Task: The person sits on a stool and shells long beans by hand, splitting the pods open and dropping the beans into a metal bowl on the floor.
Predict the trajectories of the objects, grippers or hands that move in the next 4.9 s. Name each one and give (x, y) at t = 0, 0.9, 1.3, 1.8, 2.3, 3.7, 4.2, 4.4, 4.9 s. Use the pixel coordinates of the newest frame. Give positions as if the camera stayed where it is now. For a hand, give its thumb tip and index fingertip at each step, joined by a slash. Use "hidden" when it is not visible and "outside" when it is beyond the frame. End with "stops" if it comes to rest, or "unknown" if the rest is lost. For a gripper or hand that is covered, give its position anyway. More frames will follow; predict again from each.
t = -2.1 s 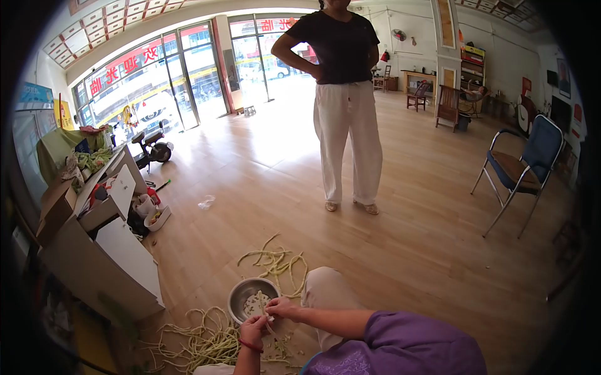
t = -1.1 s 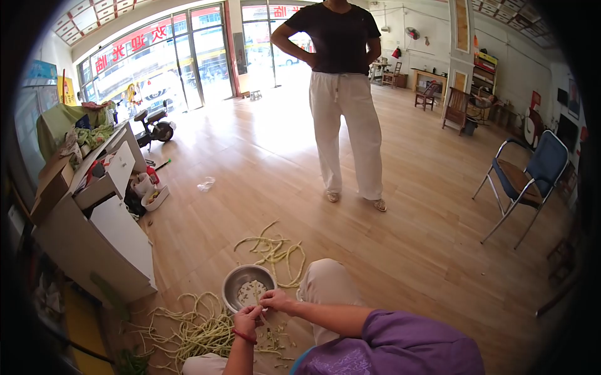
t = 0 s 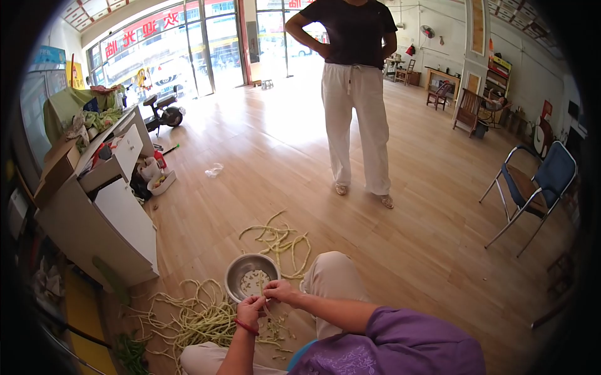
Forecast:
short pale bean pod: (266, 304) (261, 289) (260, 293) (264, 237) hidden hidden hidden hidden hidden
long pale green bean: hidden hidden hidden hidden hidden (193, 316) (196, 332) (199, 334) (215, 332)
left hand: (263, 297)/(263, 299) (263, 303)/(265, 304) (263, 310)/(263, 309) (196, 305)/(200, 304) (171, 323)/(174, 322) (189, 317)/(192, 315) (167, 322)/(172, 319) (170, 322)/(175, 321) (188, 321)/(194, 323)
right hand: (264, 292)/(264, 295) (261, 288)/(262, 291) (258, 292)/(258, 293) (269, 240)/(269, 239) (254, 312)/(254, 314) (215, 329)/(212, 327) (232, 325)/(233, 327) (233, 320)/(240, 322) (235, 313)/(238, 318)

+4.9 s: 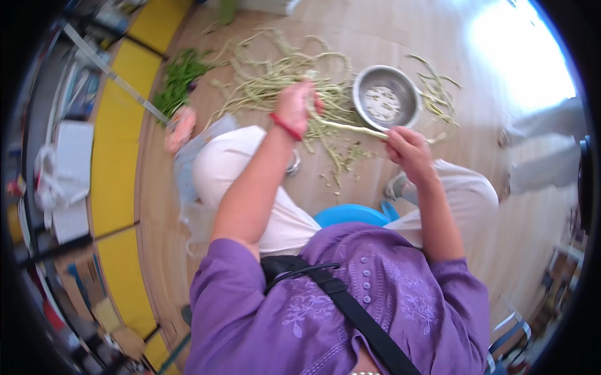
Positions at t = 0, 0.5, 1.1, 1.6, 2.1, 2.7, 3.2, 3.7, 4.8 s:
long pale green bean: (338, 126) (352, 128) (236, 35) (182, 163) (192, 178) (188, 171) stops
plump pale bean pod: hidden hidden hidden hidden hidden (318, 93) (292, 59) (357, 38) (435, 86)
left hand: (310, 81)/(314, 88) (377, 124)/(372, 129) (213, 53)/(223, 56) (207, 141)/(204, 143) (222, 156)/(219, 156) (234, 152)/(232, 151) (234, 97)/(235, 93) (343, 57)/(344, 53) (430, 88)/(426, 97)
right hand: (391, 133)/(383, 140) (390, 117)/(380, 117) (366, 124)/(364, 127) (373, 129)/(370, 123) (362, 129)/(362, 130) (321, 99)/(318, 98) (297, 60)/(297, 58) (369, 38)/(363, 34) (437, 91)/(433, 95)

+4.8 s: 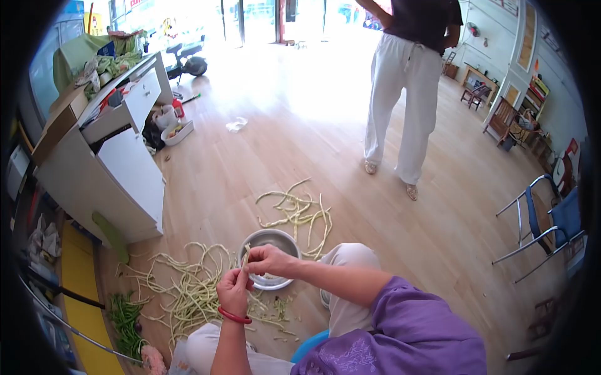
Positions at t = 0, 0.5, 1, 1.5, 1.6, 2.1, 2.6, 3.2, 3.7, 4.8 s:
plump pale bean pod: (246, 262) (256, 254) (258, 248) (260, 253) (260, 253) (257, 260) (257, 253) (259, 259) (261, 256) (259, 252)
left hand: (245, 268)/(249, 273) (256, 274)/(259, 275) (256, 273)/(258, 274) (257, 273)/(258, 276) (258, 273)/(258, 276) (253, 270)/(257, 272) (256, 268)/(256, 267) (257, 268)/(259, 270) (260, 265)/(260, 268) (262, 264)/(261, 266)
right hand: (247, 268)/(250, 269) (257, 241)/(259, 245) (253, 259)/(257, 262) (261, 271)/(264, 273) (261, 270)/(265, 273) (257, 268)/(259, 272) (261, 264)/(261, 267) (260, 266)/(262, 268) (263, 262)/(264, 265) (264, 260)/(265, 264)

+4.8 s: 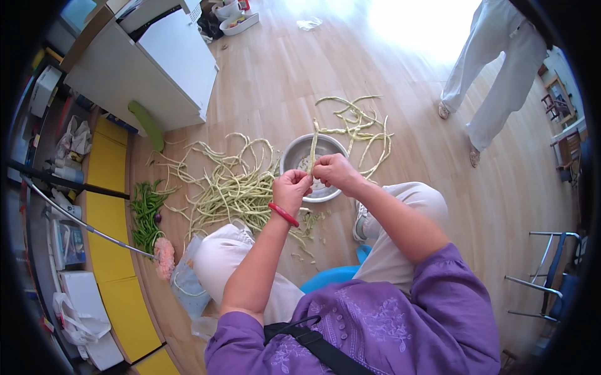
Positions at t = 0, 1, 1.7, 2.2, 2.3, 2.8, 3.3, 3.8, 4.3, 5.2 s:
plump pale bean pod: (312, 159) (311, 173) (309, 164) (304, 173) (305, 174) (312, 160) (313, 163) (306, 163) (311, 171) (306, 179)
right hand: (315, 171)/(315, 176) (313, 170)/(314, 173) (309, 168)/(310, 172) (316, 163)/(311, 156) (316, 159)/(312, 155) (311, 162)/(313, 166) (322, 145)/(319, 149) (312, 172)/(313, 175) (314, 177)/(313, 176) (313, 188)/(314, 185)

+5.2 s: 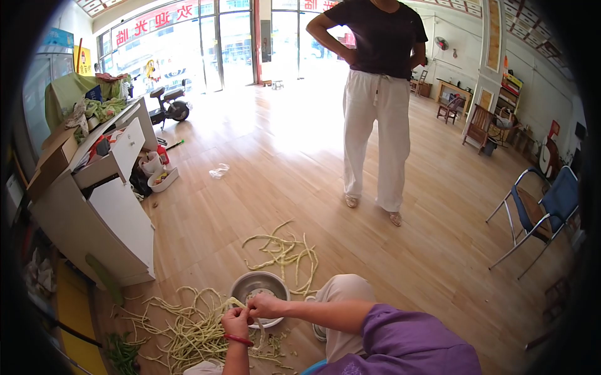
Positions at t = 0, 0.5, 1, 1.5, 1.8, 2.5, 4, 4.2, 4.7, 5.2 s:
plump pale bean pod: (244, 307) (243, 310) (246, 310) (247, 311) (248, 307) (253, 291) (246, 302) (250, 307) (252, 309) (249, 303)
left hand: (247, 307)/(246, 311) (243, 307)/(243, 311) (245, 307)/(247, 312) (249, 311)/(249, 311) (250, 312)/(250, 306) (252, 295)/(253, 289) (252, 305)/(255, 310) (247, 302)/(253, 307) (246, 302)/(254, 304) (246, 299)/(249, 299)
right hand: (252, 312)/(252, 310) (251, 313)/(251, 311) (248, 311)/(253, 313) (251, 312)/(255, 316) (252, 306)/(254, 307) (253, 286)/(257, 290) (251, 303)/(254, 306) (248, 301)/(253, 305) (250, 300)/(252, 304) (245, 292)/(250, 298)

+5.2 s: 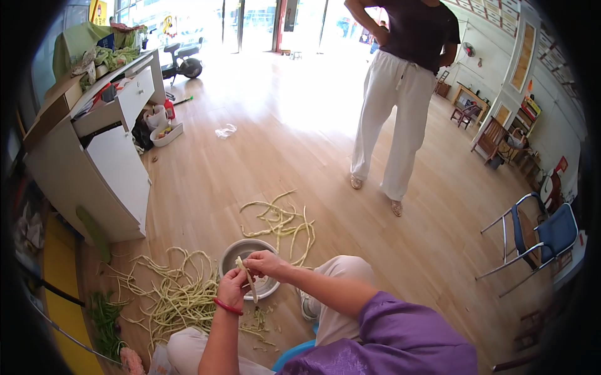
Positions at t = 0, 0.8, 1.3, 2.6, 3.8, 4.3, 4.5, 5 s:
plump pale bean pod: (247, 275) (248, 270) (245, 269) (238, 272) (254, 279) (249, 280) (255, 289) (260, 297)
left hand: (244, 269)/(247, 270) (241, 263)/(243, 264) (245, 268)/(246, 269) (245, 271)/(244, 269) (250, 268)/(255, 269) (248, 272)/(250, 275) (257, 283)/(257, 287) (263, 292)/(261, 295)
right hand: (245, 262)/(249, 269) (251, 269)/(250, 267) (251, 271)/(251, 269) (247, 271)/(251, 276) (251, 256)/(255, 262) (251, 271)/(250, 274) (258, 280)/(260, 283) (264, 289)/(266, 293)

